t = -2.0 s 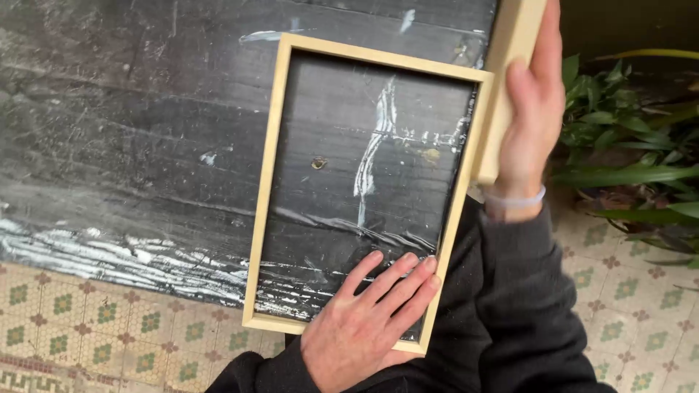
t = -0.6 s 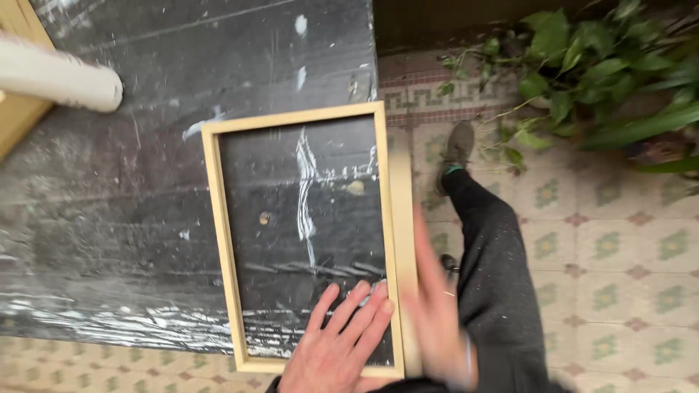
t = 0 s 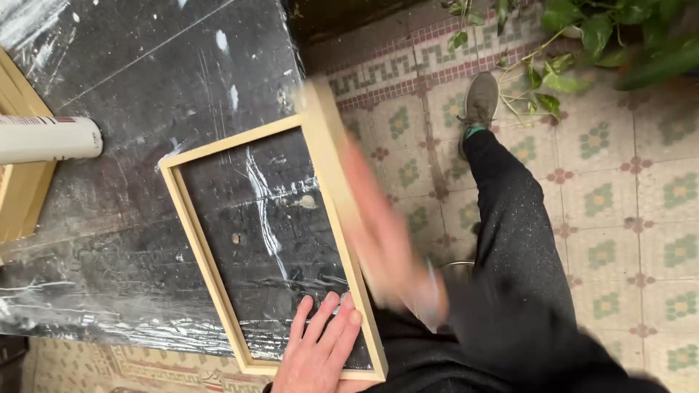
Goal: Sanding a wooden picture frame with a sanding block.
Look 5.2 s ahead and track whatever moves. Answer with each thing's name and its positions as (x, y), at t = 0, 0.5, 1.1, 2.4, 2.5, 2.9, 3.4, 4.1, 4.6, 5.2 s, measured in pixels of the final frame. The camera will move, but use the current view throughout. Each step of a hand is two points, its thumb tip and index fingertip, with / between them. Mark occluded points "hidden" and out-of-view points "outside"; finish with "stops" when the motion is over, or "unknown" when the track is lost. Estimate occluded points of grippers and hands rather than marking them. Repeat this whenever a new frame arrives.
light wooden picture frame: (273, 258) (273, 265) (272, 261) (275, 246) (274, 253) (283, 240) (298, 237) (298, 229) (298, 228) (293, 231)
long pale sanding block: (341, 191) (318, 105) (406, 42) (344, 151) (357, 240) (384, 224) (406, 308) (348, 255) (380, 202) (329, 221)
left hand: (360, 367)/(352, 319) (354, 360)/(350, 316) (347, 348)/(352, 323) (384, 355)/(354, 284) (381, 363)/(352, 290) (394, 356)/(358, 283) stops
right hand: (350, 217)/(347, 156) (326, 154)/(325, 93) (397, 70)/outside (328, 131)/(328, 113) (347, 241)/(357, 181) (359, 230)/(376, 160) (396, 323)/(423, 257) (360, 278)/(338, 230) (372, 220)/(390, 151) (332, 237)/(315, 190)

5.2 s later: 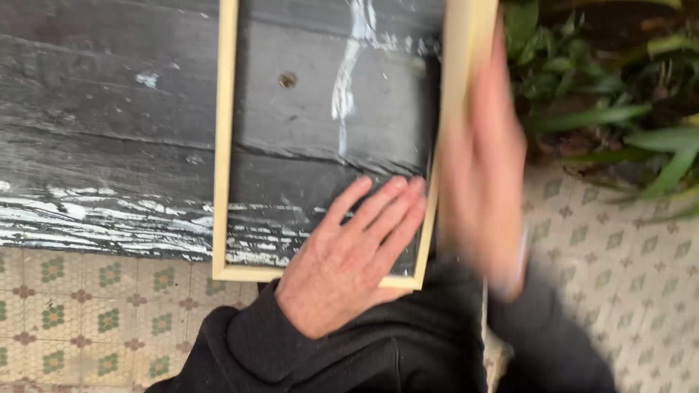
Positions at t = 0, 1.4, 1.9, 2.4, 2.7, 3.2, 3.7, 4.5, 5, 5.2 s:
light wooden picture frame: (333, 120) (335, 109) (348, 137) (324, 150) (308, 173) (316, 187) (310, 182) (346, 133) (381, 209) (356, 180)
long pale sanding block: (467, 93) (436, 270) (548, 24) (448, 251) (432, 224) (453, 162) (451, 90) (471, 231) (544, 236) (562, 254)
left hand: (412, 292)/(421, 196) (415, 289)/(421, 190) (411, 304)/(426, 205) (397, 299)/(408, 229) (382, 276)/(393, 249) (382, 283)/(396, 253) (377, 280)/(392, 245) (299, 81)/outside (290, 61)/(281, 42) (175, 143)/(162, 132)
right hand: (452, 117)/(482, 44) (423, 286)/(456, 221) outside (462, 264)/(469, 228) (430, 244)/(449, 200) (447, 168)/(476, 110) (447, 139)/(471, 68) (480, 234)/(492, 204) (547, 242)/(556, 199) (573, 274)/(599, 228)

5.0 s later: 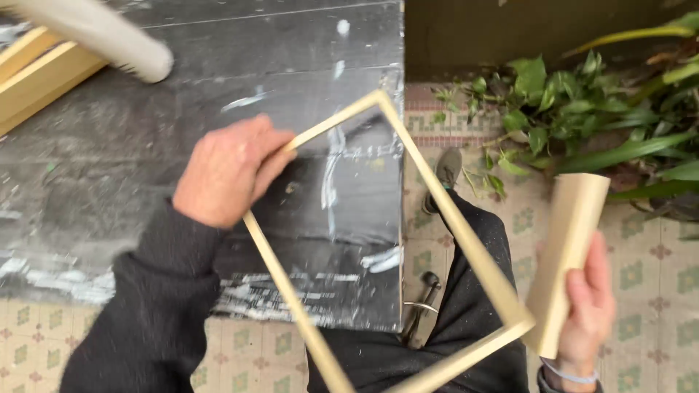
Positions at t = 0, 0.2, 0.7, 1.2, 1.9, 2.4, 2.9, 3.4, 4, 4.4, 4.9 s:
light wooden picture frame: (371, 249) (355, 228) (299, 208) (286, 223) (301, 200) (297, 208) (292, 213) (289, 218) (281, 213) (280, 215) (288, 214)
long pale sanding block: (566, 262) (572, 279) (440, 314) (443, 302) (428, 313) (422, 234) (421, 187) (423, 202) (411, 281) (402, 285) (426, 210)
left hand: (294, 153)/(288, 142) (228, 217)/(221, 211) (183, 241)/(179, 238) (399, 313)/(403, 258) (399, 295)/(404, 236) (401, 304)/(405, 244) (414, 309)/(402, 246) (410, 316)/(399, 248) (404, 313)/(393, 250) (408, 315)/(394, 249) (404, 316)/(402, 253)
right hand: (566, 267)/(576, 223) (581, 299)/(611, 250) (442, 333)/(457, 278) (447, 321)/(457, 260) (420, 308)/(438, 252) (417, 250)/(442, 200) (419, 194)/(446, 141) (407, 187)/(431, 133) (410, 300)/(431, 230) (418, 301)/(418, 229) (415, 232)/(440, 177)

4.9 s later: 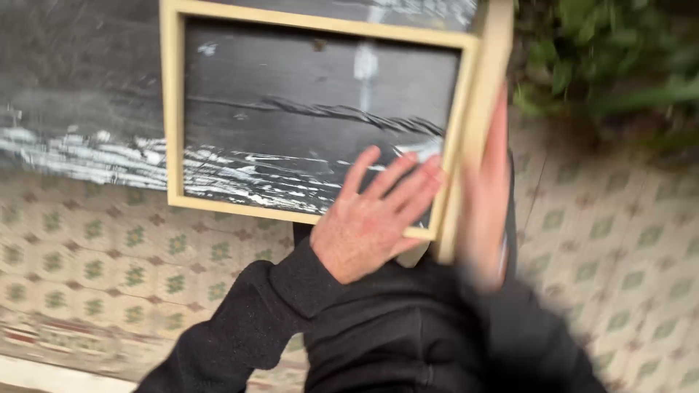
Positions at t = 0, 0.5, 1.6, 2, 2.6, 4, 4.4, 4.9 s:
light wooden picture frame: (315, 122) (339, 119) (352, 125) (344, 121) (323, 142) (312, 118) (317, 125) (317, 126)
long pale sanding block: (477, 126) (480, 72) (507, 201) (493, 153) (482, 45) (461, 197) (453, 203) (461, 125)
right hand: (464, 146)/(497, 91) (470, 85)/(506, 24) (492, 169)/(509, 108) (492, 169)/(508, 112) (506, 62)/(508, 10) (454, 208)/(482, 162) (442, 223)/(470, 173) (456, 172)/(466, 125)

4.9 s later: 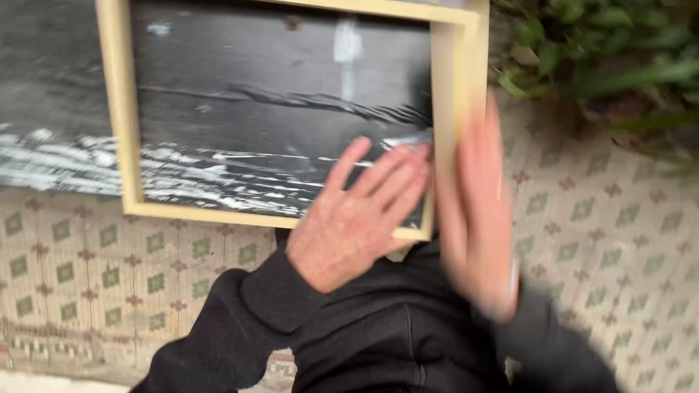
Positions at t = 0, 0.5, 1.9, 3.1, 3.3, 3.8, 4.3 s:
light wooden picture frame: (284, 111) (283, 113) (293, 87) (287, 124) (278, 125) (277, 136) (302, 98)
long pale sanding block: (459, 115) (483, 80) (518, 178) (471, 132) (463, 112) outside (533, 172)
left hand: (413, 244)/(424, 163) (406, 244)/(424, 163) (413, 250)/(442, 153) (403, 243)/(426, 174) (406, 252)/(424, 166) (392, 265)/(417, 179) (401, 237)/(423, 168)
right hand: (450, 171)/(466, 115) (491, 76)/(518, 12) (537, 182)/(528, 142) (457, 145)/(497, 77) (447, 149)/(471, 85) (465, 38)/outside (536, 176)/(550, 144)

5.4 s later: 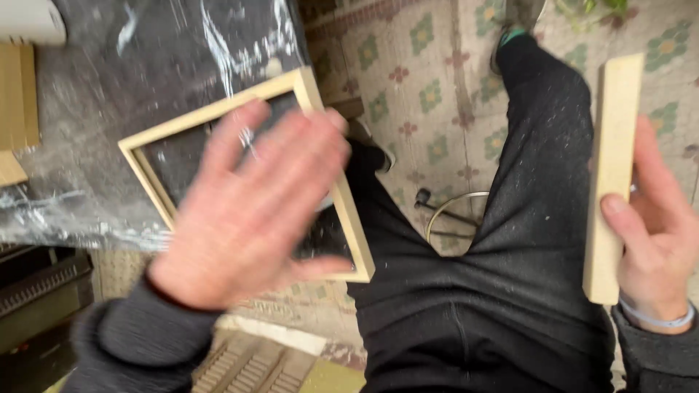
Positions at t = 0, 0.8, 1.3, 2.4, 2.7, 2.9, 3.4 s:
light wooden picture frame: (253, 186) (253, 186) (253, 186) (253, 186) (253, 186) (253, 186) (220, 194)
long pale sanding block: (613, 180) (559, 213) (549, 210) (531, 218) (502, 240) (498, 248) (412, 258)
left hand: (356, 262)/(326, 138) (370, 265)/(387, 242) (341, 125)/(296, 36) (410, 269)/(402, 242) (353, 282)/(351, 269) (342, 274)/(325, 254) (353, 253)/(345, 247)
right hand: (603, 200)/(638, 137) (557, 228)/(573, 167) (550, 227)/(562, 170) (533, 238)/(550, 177) (505, 260)/(511, 198) (501, 266)/(508, 194) (412, 279)/(424, 212)

